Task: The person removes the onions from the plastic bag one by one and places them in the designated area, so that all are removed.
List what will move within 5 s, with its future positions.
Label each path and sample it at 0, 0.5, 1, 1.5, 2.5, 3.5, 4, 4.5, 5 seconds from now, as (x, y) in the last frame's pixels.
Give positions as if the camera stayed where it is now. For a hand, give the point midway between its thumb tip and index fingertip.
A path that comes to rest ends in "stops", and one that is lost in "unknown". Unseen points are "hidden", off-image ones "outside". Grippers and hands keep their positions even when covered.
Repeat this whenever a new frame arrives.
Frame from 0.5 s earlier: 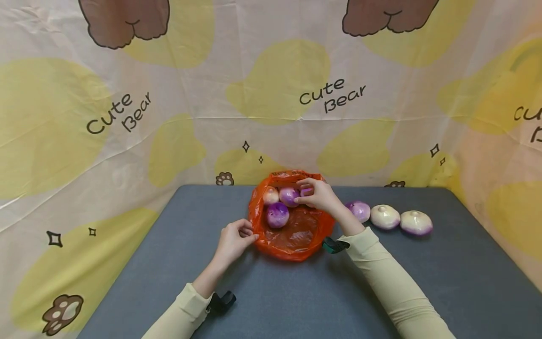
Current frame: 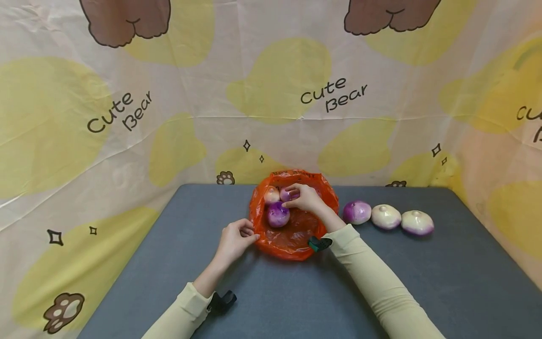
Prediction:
purple onion: (278, 215) (278, 215) (278, 214) (277, 215) (284, 212) (313, 215) (331, 220) (345, 225) (354, 232)
right hand: (281, 197) (277, 207) (276, 211) (275, 212) (282, 209) (312, 213) (330, 219) (345, 224) (355, 230)

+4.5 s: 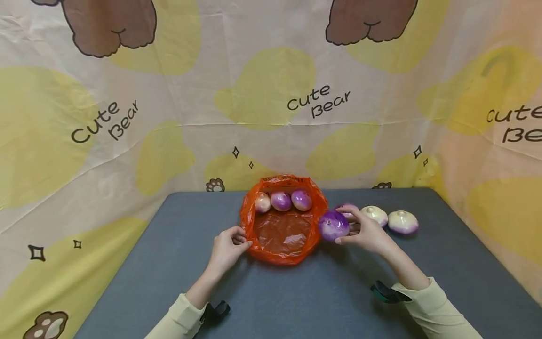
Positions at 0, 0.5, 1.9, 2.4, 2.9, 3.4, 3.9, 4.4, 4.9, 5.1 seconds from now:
purple onion: (333, 226) (342, 233) (352, 241) stops
right hand: (334, 225) (343, 231) (355, 237) (356, 236) (355, 238) (354, 238) (361, 233) (355, 212) (324, 200) (315, 196)

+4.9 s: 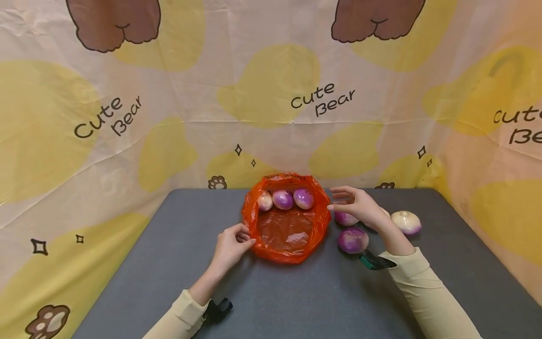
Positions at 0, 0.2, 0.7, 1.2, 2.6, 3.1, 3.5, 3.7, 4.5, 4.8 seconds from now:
right hand: (327, 199) (317, 195) (300, 188) (297, 189) (297, 200) (296, 196) (299, 196) (299, 195) (298, 206) (296, 206)

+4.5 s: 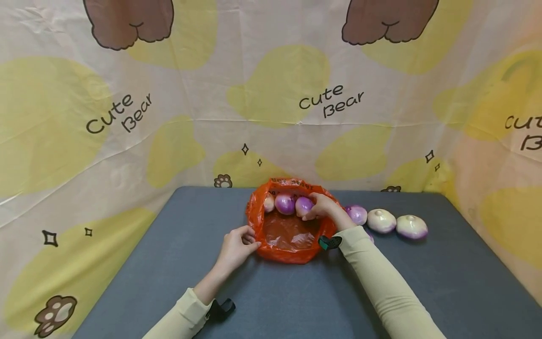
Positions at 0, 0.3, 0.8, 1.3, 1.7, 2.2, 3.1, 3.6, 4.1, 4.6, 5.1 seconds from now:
purple and white onion: (305, 207) (304, 207) (305, 203) (312, 201) (321, 203) (346, 204) (381, 221) (392, 235) (393, 242) (391, 244) (389, 245)
right hand: (303, 207) (302, 207) (301, 203) (307, 199) (317, 201) (342, 202) (375, 219) (387, 233) (387, 241) stops

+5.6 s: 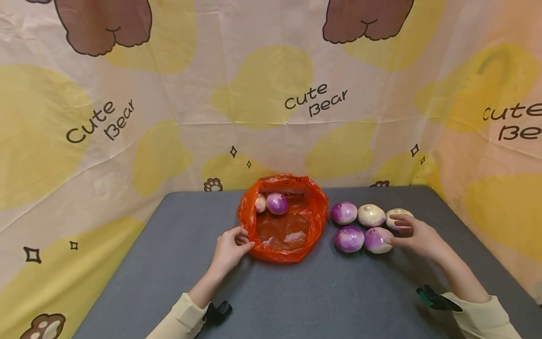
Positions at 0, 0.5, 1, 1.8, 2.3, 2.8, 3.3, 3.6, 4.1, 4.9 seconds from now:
right hand: (385, 229) (364, 211) (332, 202) (286, 190) (277, 190) (279, 197) (277, 201) stops

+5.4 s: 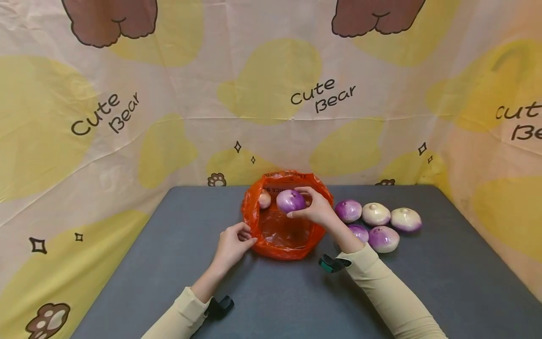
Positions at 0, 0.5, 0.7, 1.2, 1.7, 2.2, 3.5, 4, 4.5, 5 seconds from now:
purple onion: (290, 202) (308, 205) (315, 206) (333, 209) (351, 210) (373, 213) (421, 227) (431, 250) (425, 247) (420, 241)
right hand: (289, 201) (306, 204) (313, 206) (332, 207) (351, 209) (371, 212) (420, 227) (430, 249) (425, 247) (421, 241)

